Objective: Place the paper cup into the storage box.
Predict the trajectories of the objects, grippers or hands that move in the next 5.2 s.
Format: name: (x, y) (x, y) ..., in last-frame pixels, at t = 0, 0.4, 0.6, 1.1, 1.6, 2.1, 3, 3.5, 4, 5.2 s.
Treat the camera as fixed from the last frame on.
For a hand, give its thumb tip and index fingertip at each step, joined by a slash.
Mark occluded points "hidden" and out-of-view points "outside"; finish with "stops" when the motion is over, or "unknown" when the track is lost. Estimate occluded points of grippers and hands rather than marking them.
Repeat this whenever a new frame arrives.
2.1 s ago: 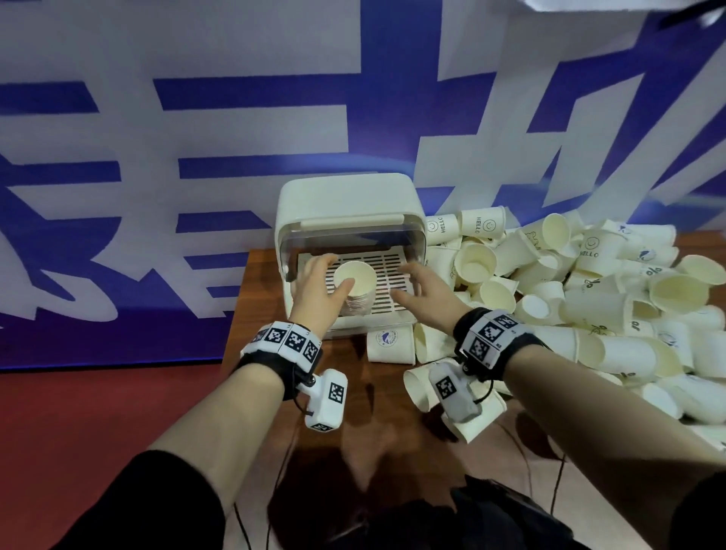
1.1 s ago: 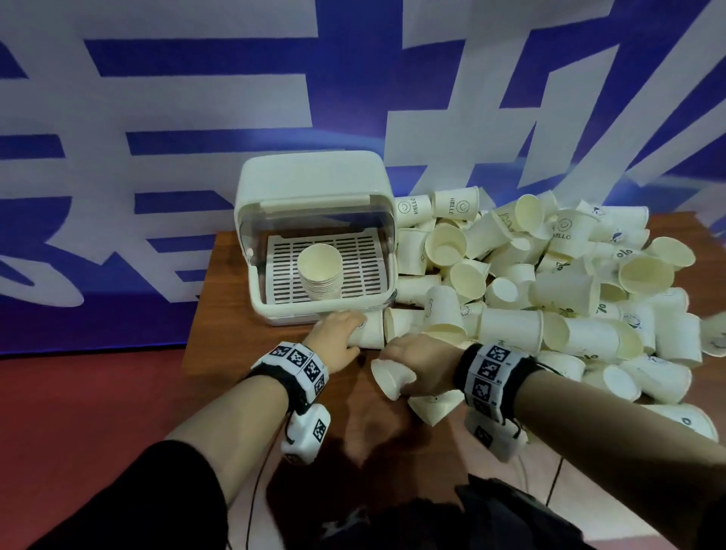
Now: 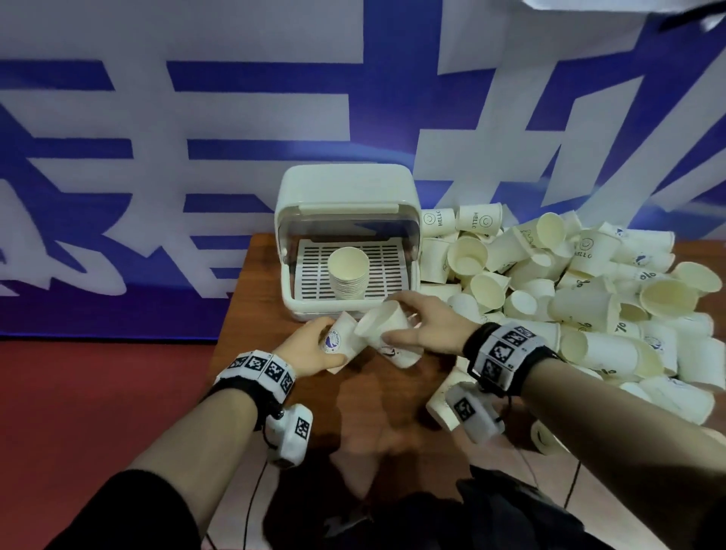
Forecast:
paper cup with blue logo: (341, 340) (313, 287) (315, 259) (341, 244) (346, 269) hidden hidden hidden hidden hidden
white paper cup: (389, 332) (375, 255) (378, 247) (395, 233) (382, 236) (352, 245) (347, 263) stops
left hand: (347, 359)/(341, 325) (319, 306)/(307, 259) (323, 278)/(306, 237) (352, 265)/(331, 218) (358, 278)/(336, 246) (325, 247)/(323, 232) (334, 256)/(323, 233) (396, 301)/(391, 266) (423, 343)/(425, 305) (424, 332)/(409, 290)
right hand: (383, 337)/(383, 303) (371, 262)/(389, 231) (373, 255)/(395, 224) (386, 240)/(415, 215) (376, 245)/(398, 218) (344, 255)/(366, 228) (358, 274)/(375, 251) (437, 321)/(438, 332) (469, 339)/(471, 327) (479, 301)/(474, 284)

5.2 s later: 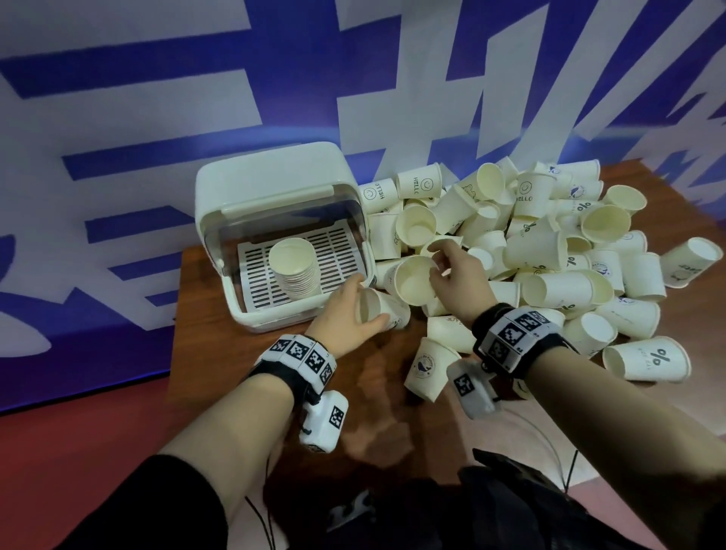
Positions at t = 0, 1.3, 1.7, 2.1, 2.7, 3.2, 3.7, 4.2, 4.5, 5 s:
white paper cup: (385, 308) (287, 249) (292, 258) (278, 257) hidden hidden hidden hidden hidden hidden
white paper cup: (415, 280) (343, 215) (321, 222) (298, 225) (288, 245) (288, 254) stops
left hand: (389, 314)/(365, 274) (303, 247)/(275, 221) (315, 261)/(284, 230) (295, 254)/(265, 218) (272, 250)/(268, 228) (274, 263)/(267, 242) (307, 261)/(301, 237) (406, 324)/(394, 306) (441, 349)/(414, 338) (455, 372)/(420, 347)
right hand: (437, 270)/(429, 253) (378, 213)/(367, 197) (354, 218)/(343, 203) (328, 211)/(313, 200) (310, 235)/(306, 221) (303, 251)/(308, 229) (380, 257)/(388, 241) (513, 281)/(519, 266) (521, 285)/(534, 273) (515, 297)/(518, 273)

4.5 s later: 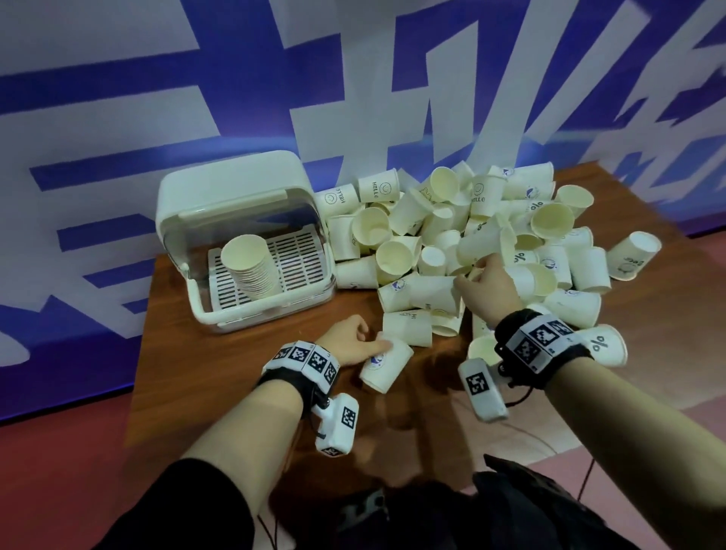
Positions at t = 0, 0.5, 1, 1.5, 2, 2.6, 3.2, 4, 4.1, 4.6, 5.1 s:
paper cup with blue logo: (386, 363) (385, 363) (328, 339) (229, 259) (217, 229) (241, 261) hidden hidden hidden hidden hidden
paper cup with smiley print: (434, 293) (439, 291) (380, 267) (288, 227) (262, 192) (231, 212) (231, 236) (242, 249) stops
left hand: (390, 341)/(368, 332) (405, 363)/(376, 341) (347, 332)/(321, 312) (241, 252)/(210, 233) (235, 235)/(197, 205) (259, 267)/(231, 233) (210, 237)/(210, 223) (218, 244)/(212, 228) (233, 241)/(227, 220) (348, 283)/(346, 254) (404, 333)/(403, 297)
right hand: (460, 277)/(475, 267) (457, 289)/(462, 267) (401, 247)/(401, 228) (315, 214)/(312, 193) (290, 192)/(285, 178) (261, 207)/(247, 197) (246, 245)/(241, 245) (259, 258)/(257, 250) (280, 255)/(277, 246) (388, 264)/(385, 261) (450, 292)/(450, 273)

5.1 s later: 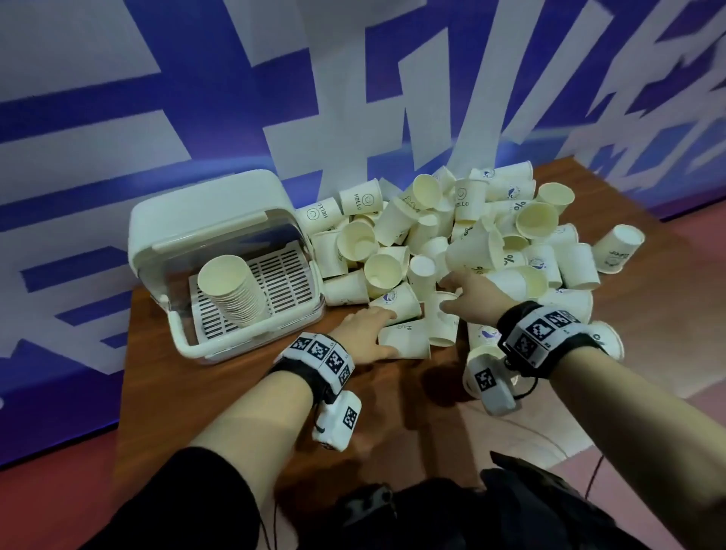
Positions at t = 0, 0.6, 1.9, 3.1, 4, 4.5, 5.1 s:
white paper cup with lettering: (405, 339) (406, 346) (279, 289) (238, 269) hidden hidden hidden
paper cup with smiley print: (440, 320) (440, 323) (303, 260) (225, 210) (222, 274) stops
left hand: (400, 349)/(395, 311) (410, 357)/(403, 321) (269, 311)/(251, 283) (231, 282)/(200, 257) (199, 277)/(197, 259) (200, 274)/(185, 255) (315, 317)/(308, 284)
right hand: (443, 303)/(441, 283) (443, 304)/(439, 294) (306, 256)/(314, 253) (235, 211)/(241, 213) (223, 275)/(229, 242) (236, 279)/(245, 246) (354, 295)/(358, 280)

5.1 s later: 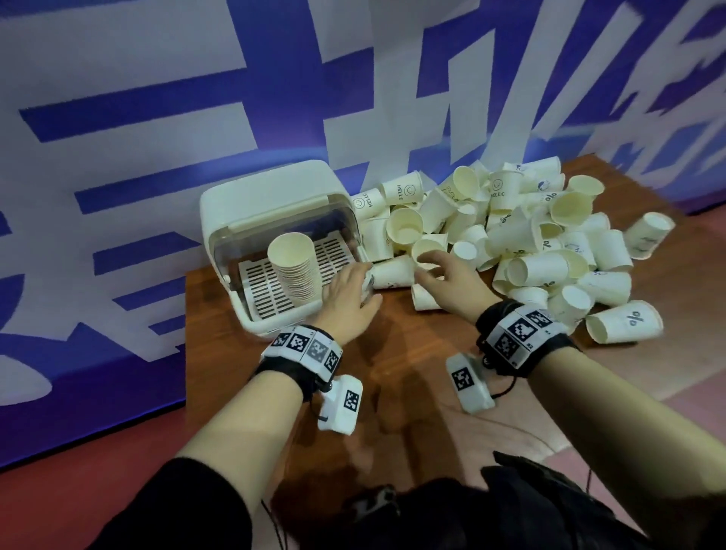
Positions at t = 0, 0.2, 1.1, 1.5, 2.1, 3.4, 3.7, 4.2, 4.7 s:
paper cup with blue logo: (427, 297) (427, 297) (445, 294) (448, 308) (401, 300) (275, 226) (282, 227) (289, 250) hidden
white paper cup: hidden hidden (544, 342) (531, 342) (459, 298) (347, 208) (340, 212) (309, 199) (289, 233)
left hand: (380, 290)/(371, 260) (407, 300)/(396, 270) (451, 307)/(440, 274) (451, 321)/(439, 287) (413, 317)/(390, 281) (291, 243)/(246, 202) (297, 243)/(255, 204) (301, 259)/(273, 229) (295, 259)/(267, 229)
right hand: (419, 268)/(419, 256) (456, 278)/(454, 276) (525, 324)/(510, 318) (520, 319)/(510, 321) (461, 275)/(453, 274) (374, 216)/(372, 205) (367, 218)/(365, 208) (342, 206)/(339, 188) (315, 222)/(307, 210)

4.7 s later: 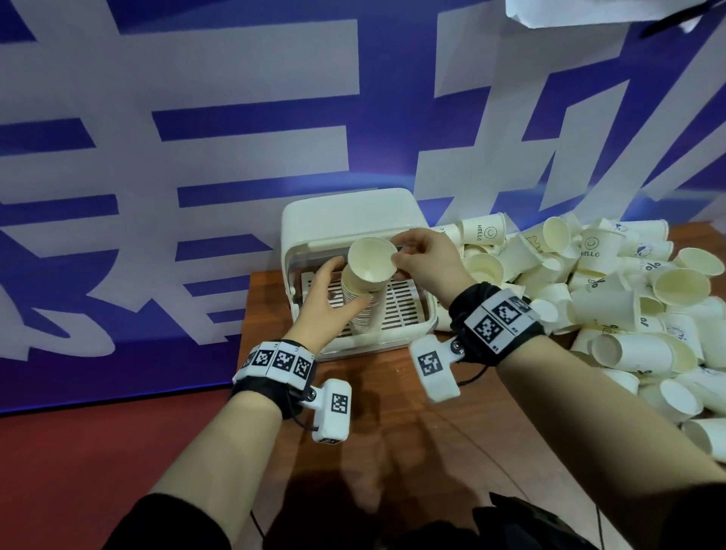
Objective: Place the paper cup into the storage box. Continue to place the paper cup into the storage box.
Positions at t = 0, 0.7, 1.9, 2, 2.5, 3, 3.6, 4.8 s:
white paper cup with lettering: (484, 270) (484, 270) (484, 270) (484, 270) (484, 270) (483, 266) (485, 243) (298, 272)
white paper cup: (502, 306) (502, 306) (502, 306) (502, 306) (501, 308) (507, 303) (521, 280) (376, 237)
left hand: (370, 293)/(347, 256) (349, 282)/(346, 262) (455, 288)/(453, 262) (470, 293)/(463, 268) (485, 299)/(481, 277) (485, 283)/(485, 278) (485, 256)/(484, 253) (290, 272)/(294, 267)
right hand: (397, 259)/(392, 245) (385, 272)/(379, 259) (519, 305)/(519, 290) (515, 313)/(516, 298) (499, 324)/(494, 316) (510, 315)/(504, 317) (531, 279)/(523, 284) (404, 243)/(396, 247)

